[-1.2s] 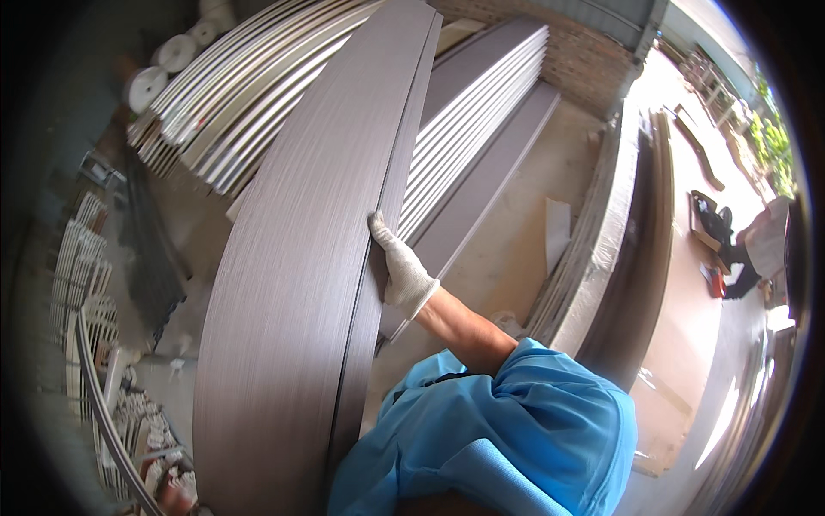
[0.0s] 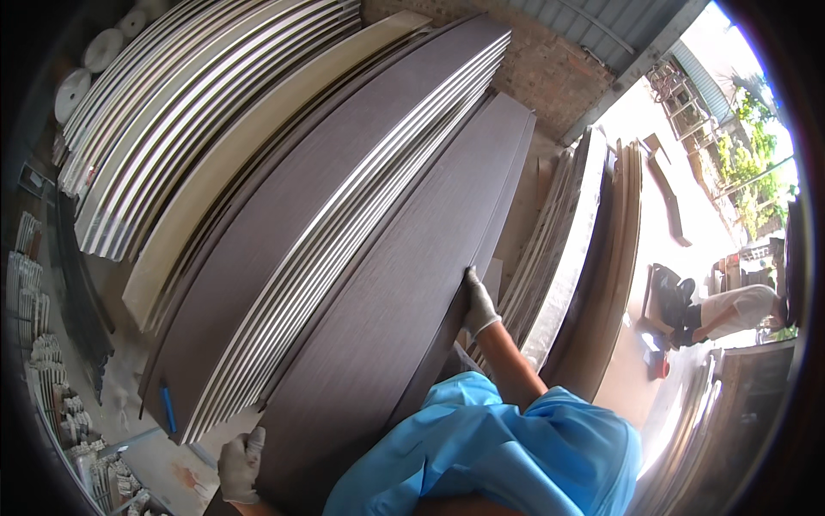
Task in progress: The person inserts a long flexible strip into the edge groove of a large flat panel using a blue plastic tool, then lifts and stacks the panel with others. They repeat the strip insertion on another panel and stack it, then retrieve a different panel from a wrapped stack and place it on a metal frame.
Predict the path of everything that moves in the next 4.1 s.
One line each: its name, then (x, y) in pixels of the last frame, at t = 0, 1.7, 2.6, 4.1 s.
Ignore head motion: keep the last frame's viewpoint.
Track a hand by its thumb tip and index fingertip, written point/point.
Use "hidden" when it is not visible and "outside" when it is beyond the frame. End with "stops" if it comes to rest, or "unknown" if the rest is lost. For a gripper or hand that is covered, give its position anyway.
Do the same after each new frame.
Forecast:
long gray-brown wood-grain panel: (400, 303) (405, 301) (399, 291) (401, 257)
left hand: (260, 429)/(251, 449) (349, 299)/(332, 307) (349, 301)/(332, 299) (381, 275)/(373, 270)
right hand: (468, 265)/(449, 271) (437, 235)/(442, 250) (423, 242)/(437, 256) (426, 235)/(438, 246)

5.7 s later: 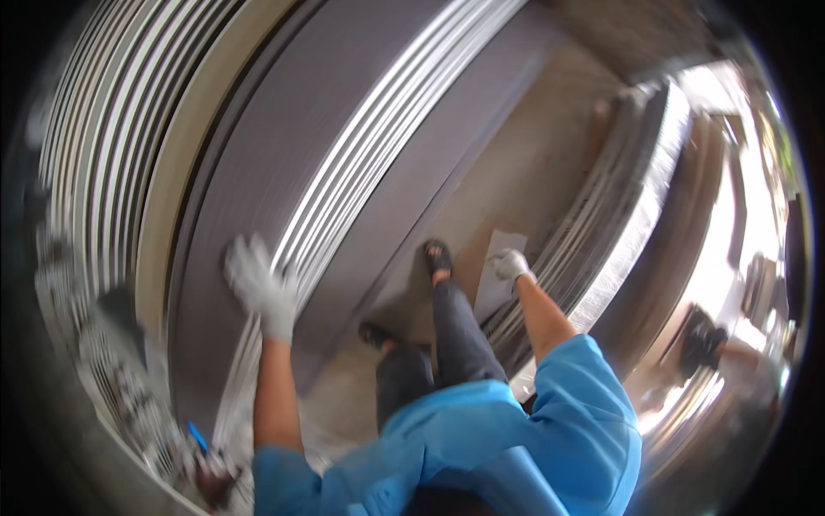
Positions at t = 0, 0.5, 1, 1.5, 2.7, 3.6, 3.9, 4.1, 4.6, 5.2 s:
long gray-brown wood-grain panel: hidden outside outside outside outside outside outside (256, 510) outside outside
long black flexible strip: hidden hidden (300, 502) (300, 502) (300, 502) (281, 512) outside outside (265, 514) (263, 503)
left hand: (287, 261)/(249, 238) (367, 439)/(365, 434) (396, 464)/(398, 459) (397, 472)/(399, 465) outside outside outside outside outside outside
right hand: (489, 255)/(491, 251) (459, 272)/(460, 272) (299, 362)/(300, 354) (276, 392)/(278, 385) (216, 464)/(214, 460) (172, 482)/(177, 479) (175, 487)/(178, 482) (173, 482)/(176, 478) outside (189, 495)/(192, 489)

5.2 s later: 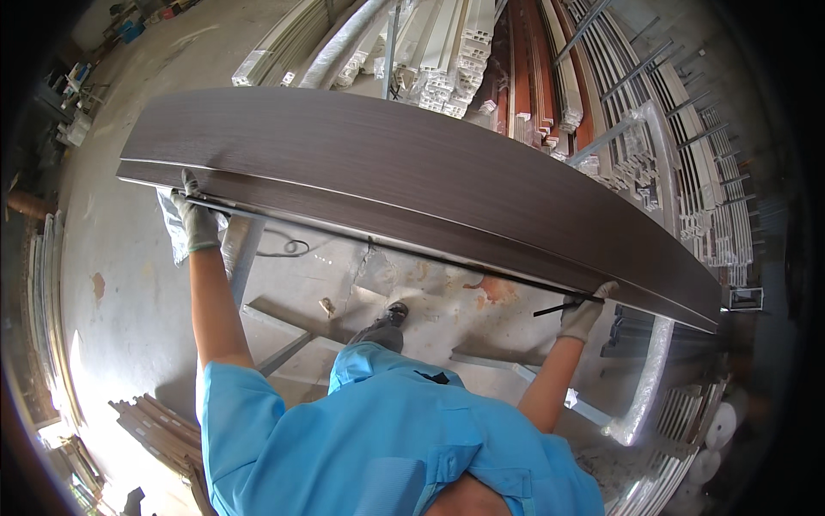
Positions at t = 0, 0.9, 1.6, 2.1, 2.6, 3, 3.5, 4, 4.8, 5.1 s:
long gray-brown wood-grain panel: (412, 174) (413, 285) (481, 304) (574, 287) stops
long black flexible strip: (400, 248) (375, 363) (319, 398) (382, 384) (560, 353) (551, 295) (660, 352) (597, 390) (652, 382) (607, 374)
blue plastic insertion tool: outside outside outside outside outside outside outside (635, 495) (699, 418) (698, 386)
left hand: (183, 172)/(183, 171) (151, 277)/(160, 274) (119, 344)/(112, 336) (510, 477)/(564, 414) (594, 447)/(575, 447) (629, 384)/(625, 377) (670, 433)/(676, 427) (667, 435)/(674, 435) (679, 414)/(683, 410) (682, 389)/(682, 386)
right hand: (615, 285)/(599, 274) (552, 384)/(542, 384) (486, 441)/(482, 432) (550, 473)/(554, 463) outside outside outside (640, 491)/(637, 487) (702, 411)/(698, 412) (698, 380)/(695, 382)

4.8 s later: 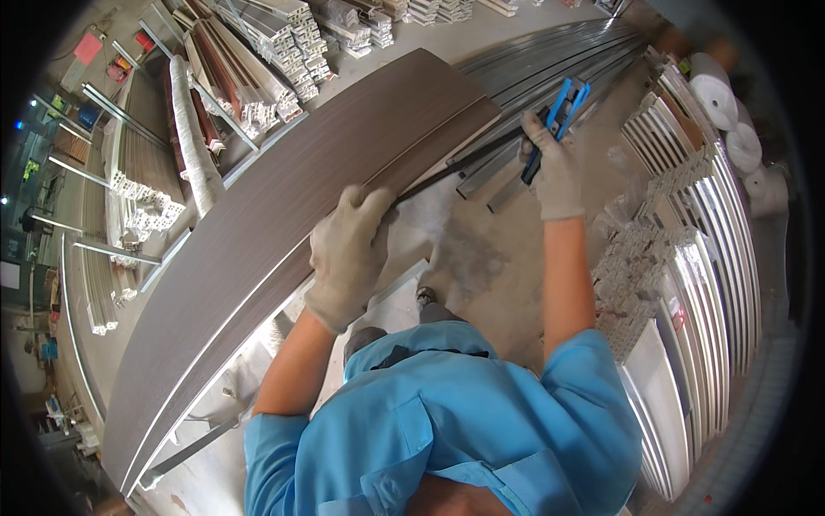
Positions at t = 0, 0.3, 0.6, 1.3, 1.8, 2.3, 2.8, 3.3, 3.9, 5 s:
long black flexible strip: (406, 196) (331, 257) (337, 245) (476, 99) (460, 113) (365, 192) (310, 242) (276, 313) (361, 256) (314, 279)
blue plastic insertion tool: (554, 126) (525, 89) (516, 85) (520, 74) (542, 108) (524, 115) (488, 104) (357, 208) (487, 110) (479, 111)
left hand: (390, 210)/(390, 195) (419, 152)/(412, 150) (425, 150)/(417, 149) (471, 108)/(473, 95) (446, 131)/(446, 113) (358, 210)/(351, 200) (296, 260)/(297, 261) (316, 253)/(314, 252) (353, 282)/(360, 281) (306, 299)/(294, 290)
right hand: (526, 114)/(529, 123) (495, 90)/(502, 98) (485, 90)/(491, 97) (483, 82)/(486, 89) (529, 106)/(521, 112) (507, 123)/(505, 119) (492, 117)/(502, 120) (405, 208)/(419, 184) (496, 117)/(506, 107) (498, 121)/(506, 112)

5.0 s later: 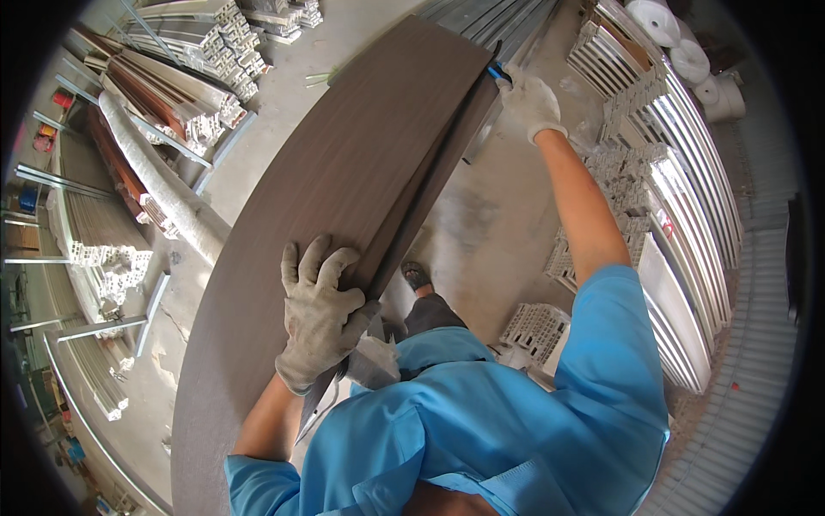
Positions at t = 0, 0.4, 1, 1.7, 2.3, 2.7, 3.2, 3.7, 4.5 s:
long black flexible strip: (376, 286) (384, 280) (371, 340) (279, 417) (293, 426) (285, 468) (242, 466) (244, 496) (239, 515)
blue plastic insertion tool: (500, 75) (480, 110) (416, 203) (422, 185) (308, 394) (299, 405) (298, 399) (274, 452) (249, 496)
left hand: (375, 312)/(356, 307) (381, 306)/(359, 300) (371, 372)/(371, 351) (273, 452)/(264, 457) (303, 441)/(290, 441) (285, 490)/(291, 484) outside (247, 507)/(240, 507) outside
right hand: (503, 80)/(505, 70) (482, 117)/(485, 100) (420, 212)/(419, 185) (424, 194)/(428, 169) (317, 400)/(316, 377) (303, 414)/(296, 393) (301, 407)/(297, 388) (277, 461)/(278, 445) (254, 501)/(248, 492)

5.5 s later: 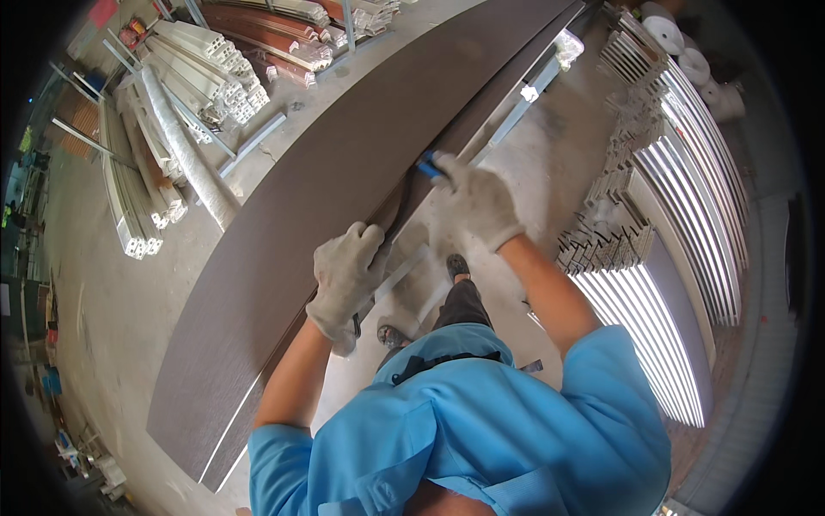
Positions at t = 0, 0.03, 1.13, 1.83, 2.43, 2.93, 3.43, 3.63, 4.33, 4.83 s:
long black flexible strip: (405, 196) (402, 197) (361, 240) (357, 267) (317, 292) (288, 352) (276, 352) (261, 380) (214, 459) (248, 408)
blue plastic insertion tool: (432, 168) (426, 178) (426, 175) (434, 168) (329, 310) (333, 310) (335, 304) (341, 295) (375, 255) (350, 280)
left hand: (385, 245)/(377, 246) (387, 243)/(378, 244) (293, 389)/(285, 381) (304, 389)/(297, 387) (307, 378)/(298, 378) (259, 478)/(279, 475) (204, 469)/(200, 472) (206, 467)/(209, 469) (212, 471)/(206, 464) (232, 497)/(224, 493)
right hand: (440, 177)/(441, 161) (437, 180)/(437, 163) (428, 184)/(430, 164) (435, 178)/(441, 162) (339, 319)/(344, 292) (335, 322)/(336, 295) (334, 316)/(336, 286) (340, 307)/(345, 280) (369, 268)/(376, 241) (346, 293)/(355, 265)

